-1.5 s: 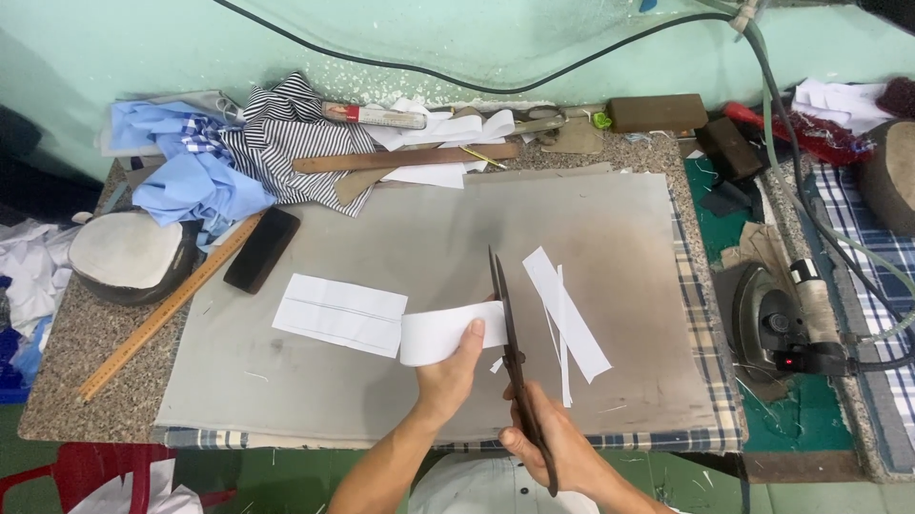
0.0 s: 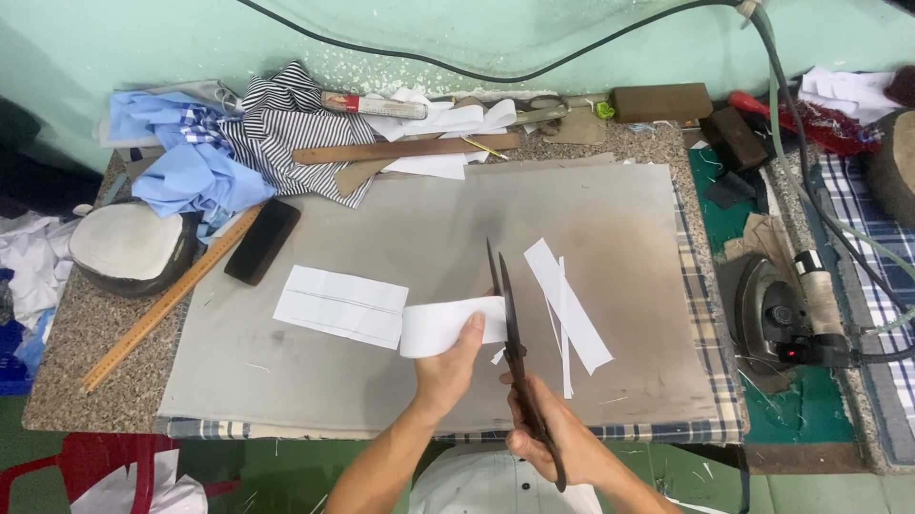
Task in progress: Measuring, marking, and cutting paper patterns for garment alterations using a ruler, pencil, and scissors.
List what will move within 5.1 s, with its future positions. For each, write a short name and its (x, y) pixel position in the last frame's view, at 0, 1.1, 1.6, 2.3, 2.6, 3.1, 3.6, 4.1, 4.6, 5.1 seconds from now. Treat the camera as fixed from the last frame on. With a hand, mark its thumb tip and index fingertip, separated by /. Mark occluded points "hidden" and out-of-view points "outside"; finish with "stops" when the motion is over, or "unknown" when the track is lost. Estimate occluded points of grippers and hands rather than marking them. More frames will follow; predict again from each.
white paper pattern strip: (450, 326) (449, 327) (448, 322) (444, 315) (442, 312) (441, 306) (440, 302) stops
left hand: (478, 316)/(479, 305) (479, 323)/(477, 312) (478, 322)/(473, 313) (479, 320)/(469, 328) (477, 321)/(468, 330) (476, 320)/(466, 326) (473, 319)/(459, 328) stops
right hand: (513, 436)/(499, 381) (511, 427)/(508, 408) (514, 429)/(513, 403) (513, 429)/(516, 403) (514, 430)/(517, 403) (515, 429)/(516, 402) (517, 430)/(520, 406) stops

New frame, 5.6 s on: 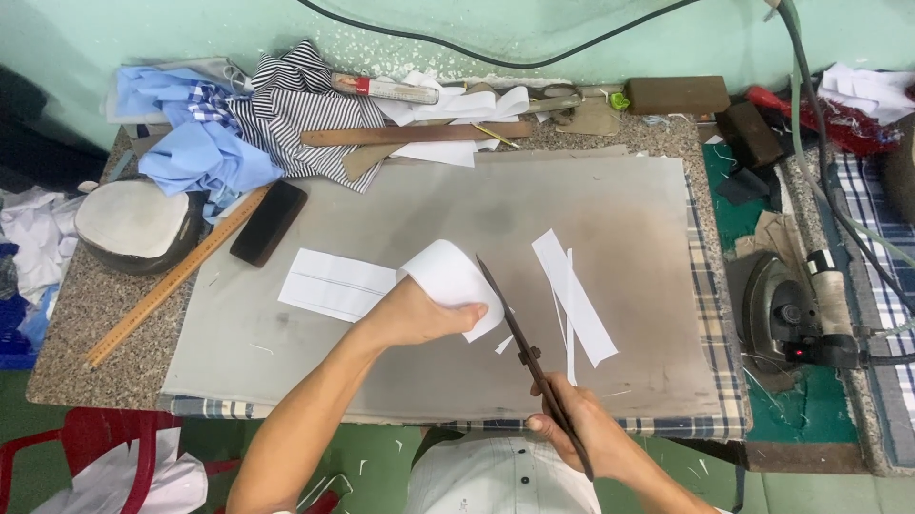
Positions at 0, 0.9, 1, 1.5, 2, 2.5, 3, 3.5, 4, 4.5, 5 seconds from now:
large dark tailor's scissors: (530, 358) (569, 276) (570, 273) (492, 354) (497, 357) (499, 357) (498, 357) (577, 288) (568, 318) (521, 348) (518, 357)
white paper pattern strip: (453, 281) (462, 325) (468, 324) (408, 269) (413, 269) (415, 269) (415, 271) (486, 322) (503, 341) (488, 328) (487, 321)
left hand: (478, 310)/(466, 308) (488, 314)/(497, 294) (499, 326)/(509, 321) (442, 261)/(443, 243) (445, 262)/(448, 247) (446, 264)/(451, 250) (446, 265)/(451, 250) (517, 371)/(530, 338) (505, 327)/(506, 324) (483, 291)/(487, 276) (478, 285)/(476, 307)
right hand: (530, 419)/(532, 399) (513, 341)/(532, 318) (510, 335)/(530, 313) (499, 419)/(482, 391) (497, 418)/(494, 402) (499, 413)/(496, 406) (500, 411)/(498, 405) (542, 345)/(556, 331) (517, 373)/(544, 356) (520, 434)/(519, 404) (512, 428)/(516, 412)

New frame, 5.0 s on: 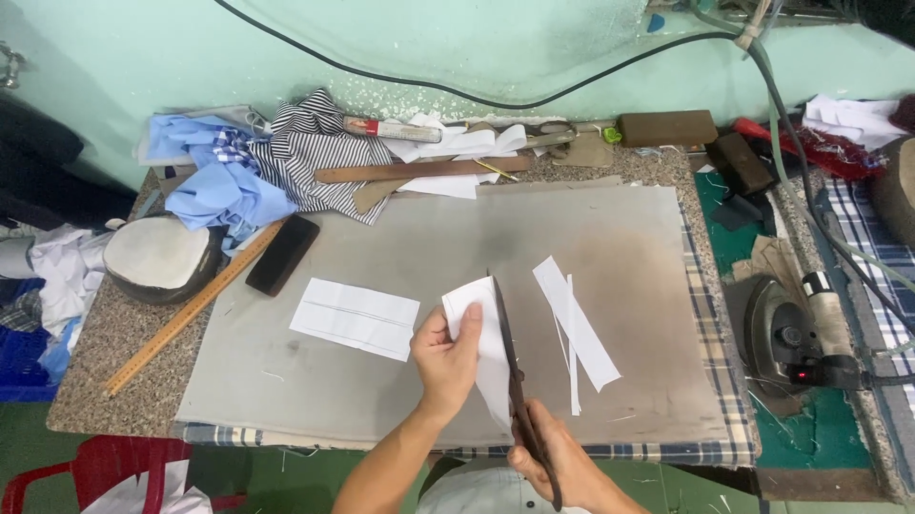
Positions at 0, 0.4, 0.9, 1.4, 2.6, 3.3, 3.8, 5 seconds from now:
left hand: (474, 309)/(473, 331) (473, 313)/(470, 336) (471, 313)/(467, 340) (472, 311)/(469, 332) (479, 327)/(466, 361) (474, 323)/(462, 356) stops
right hand: (510, 449)/(516, 436) (507, 447)/(508, 428) (505, 438)/(506, 427) (502, 444)/(502, 415) (507, 449)/(496, 411) (501, 441)/(500, 421) stops

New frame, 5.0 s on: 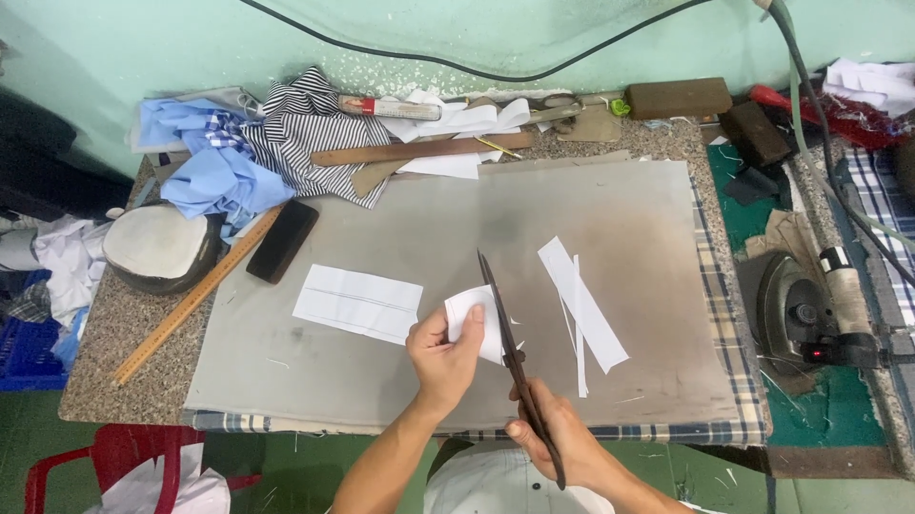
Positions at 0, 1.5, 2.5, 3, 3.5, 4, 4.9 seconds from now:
white paper pattern strip: (476, 321) (484, 332) (480, 337) (478, 337) (475, 334) (466, 334) (452, 336)
left hand: (477, 309)/(466, 342) (488, 318)/(461, 352) (486, 322)/(441, 346) (486, 323)/(436, 338) (484, 321)/(442, 337) (482, 322)/(433, 330) (468, 324)/(443, 336)

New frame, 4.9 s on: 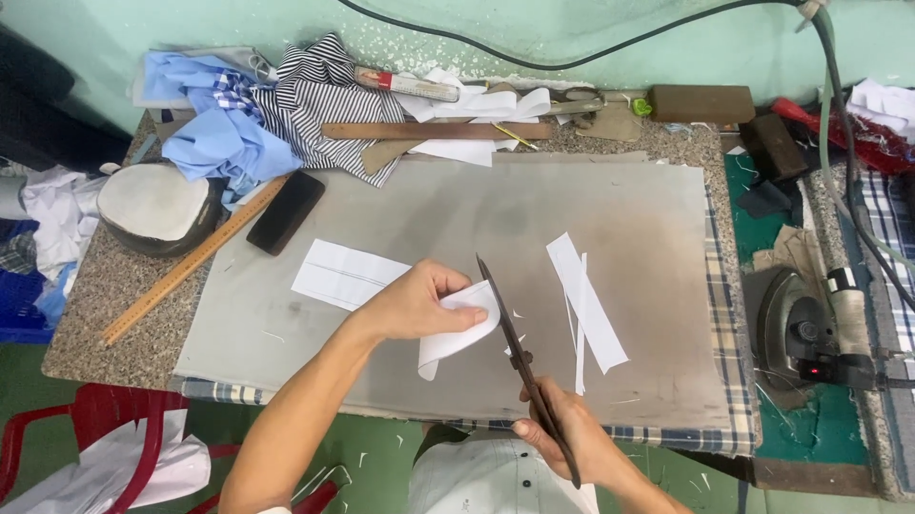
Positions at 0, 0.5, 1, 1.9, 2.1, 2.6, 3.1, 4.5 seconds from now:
large dark tailor's scissors: (522, 363) (520, 360) (519, 355) (657, 333) (669, 335) (723, 286) (633, 290) (543, 355)
white paper pattern strip: (460, 324) (458, 323) (456, 316) (485, 251) stops
white paper pattern strip: (586, 303) (586, 303) (586, 303) (570, 304) (547, 300) (548, 319) (515, 328) (475, 284)
left hand: (481, 314)/(455, 324) (481, 312)/(460, 323) (478, 307)/(454, 316) (584, 351)/(601, 323) (595, 337)/(584, 324) (563, 336)/(550, 347) (552, 332)/(552, 327) (502, 275)/(494, 265)
right hand: (516, 424)/(523, 405) (517, 420)/(523, 405) (516, 415)/(523, 400) (619, 372)/(635, 369) (623, 371)/(651, 362) (636, 310)/(674, 307) (572, 354)/(594, 332) (536, 424)/(529, 400)

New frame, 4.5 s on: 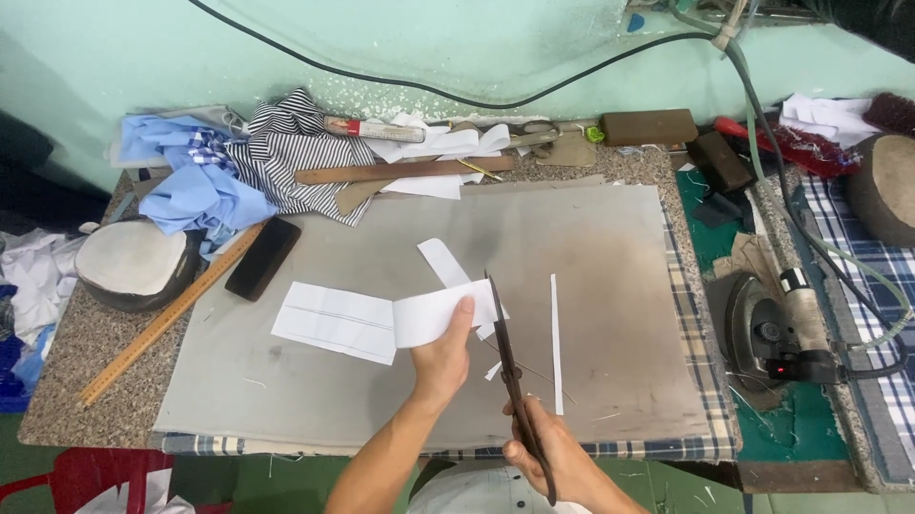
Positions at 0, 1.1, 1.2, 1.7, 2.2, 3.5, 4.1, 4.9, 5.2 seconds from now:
white paper pattern strip: (445, 313) (444, 319) (443, 319) (443, 319) (443, 323) (455, 339) (451, 334) (448, 328) (447, 325)
left hand: (466, 302)/(458, 293) (467, 308)/(458, 301) (467, 308)/(459, 301) (467, 308)/(457, 303) (471, 314)/(465, 304) (487, 331)/(491, 313) (483, 332)/(486, 319) (481, 334)/(470, 342) (482, 335)/(469, 346)

